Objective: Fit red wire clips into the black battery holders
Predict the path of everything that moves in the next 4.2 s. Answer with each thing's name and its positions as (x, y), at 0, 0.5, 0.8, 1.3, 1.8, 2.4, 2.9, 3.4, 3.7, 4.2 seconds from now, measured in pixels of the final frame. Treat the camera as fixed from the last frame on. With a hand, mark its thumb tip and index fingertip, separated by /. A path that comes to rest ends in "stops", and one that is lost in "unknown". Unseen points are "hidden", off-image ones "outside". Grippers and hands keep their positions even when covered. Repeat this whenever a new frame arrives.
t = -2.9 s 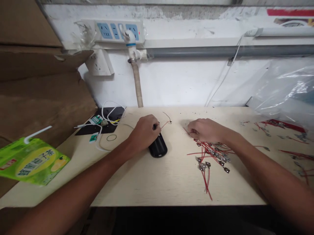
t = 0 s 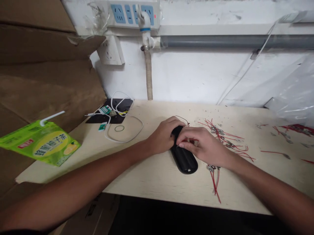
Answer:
black battery holder: (183, 154) (183, 158) (183, 157) (183, 159) (184, 160) (182, 163) (180, 154) (183, 152) (183, 154) (188, 151)
red wire with metal clip: (179, 144) hidden hidden hidden hidden hidden (179, 140) (180, 135) (182, 136) (186, 135)
left hand: (174, 135)/(187, 130) (174, 135)/(187, 133) (178, 134)/(187, 133) (183, 135)/(187, 136) (180, 136)/(183, 139) (183, 137)/(185, 138) (177, 131)/(182, 134) (174, 129)/(185, 125) (174, 128)/(190, 122) (180, 126)/(193, 124)
right hand: (181, 143)/(179, 147) (181, 145)/(181, 151) (181, 145)/(181, 151) (180, 146)/(183, 152) (178, 149)/(179, 149) (177, 148)/(180, 153) (176, 145)/(180, 142) (176, 143)/(179, 141) (176, 144)/(175, 134) (179, 144)/(178, 135)

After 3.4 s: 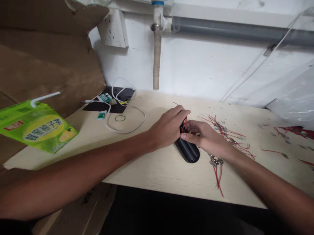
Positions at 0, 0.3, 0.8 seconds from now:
black battery holder: (187, 146) (188, 148) (195, 144)
red wire with metal clip: (185, 128) (187, 130) (193, 128)
left hand: (179, 122)/(191, 119) (180, 121)/(198, 115) (188, 118)/(202, 117)
right hand: (181, 136)/(183, 134) (181, 137)/(180, 126) (186, 136)/(184, 128)

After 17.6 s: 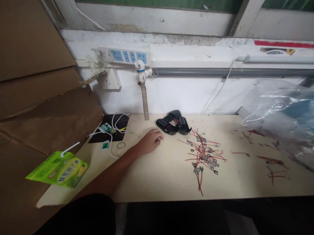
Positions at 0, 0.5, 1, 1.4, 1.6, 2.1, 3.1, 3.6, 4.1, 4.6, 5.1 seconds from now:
bunch of black battery holders: hidden hidden (237, 103) (181, 114) (175, 117) (180, 118) (186, 115) stops
black battery holder: hidden hidden hidden hidden hidden (194, 128) (202, 134) (189, 132) (158, 152) (162, 151) (166, 158)
red wire with metal clip: hidden hidden hidden hidden hidden hidden hidden hidden hidden (193, 131) (171, 150)
left hand: (157, 140)/(162, 141) (157, 139)/(162, 141) (158, 140)/(162, 141) (158, 140)/(162, 142) (158, 140)/(162, 141) (158, 140)/(163, 141) (158, 140)/(163, 142) (165, 137)/(168, 130) (158, 140)/(167, 135) (158, 139)/(166, 134) (160, 140)/(169, 138)

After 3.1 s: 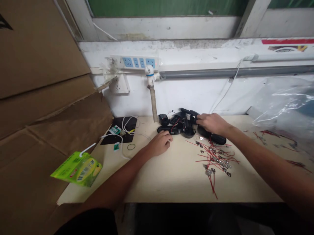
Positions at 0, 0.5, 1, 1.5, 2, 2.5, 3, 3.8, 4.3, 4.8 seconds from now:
black battery holder: (211, 135) (198, 132) (167, 153) (171, 152) (175, 159) (177, 164) (177, 166) (176, 165) (174, 163) (179, 159)
red wire with metal clip: hidden hidden hidden (202, 132) (182, 150) (175, 155) hidden hidden (182, 156) (179, 153)
left hand: (167, 141)/(171, 143) (174, 138)/(177, 131) (167, 141)/(176, 136) (167, 140)/(175, 135) (169, 141)/(177, 139) (171, 142)/(178, 145) (170, 144)/(179, 143) (170, 142)/(178, 142) (170, 141)/(179, 142) (173, 145)/(181, 135)
right hand: (203, 123)/(199, 126) (204, 112)/(203, 114) (195, 137)/(196, 140) (204, 140)/(204, 142) (181, 150)/(181, 153) (175, 155)/(176, 159) (175, 156)/(175, 160) (175, 156)/(175, 161) (176, 161)/(174, 157) (177, 153)/(177, 156)

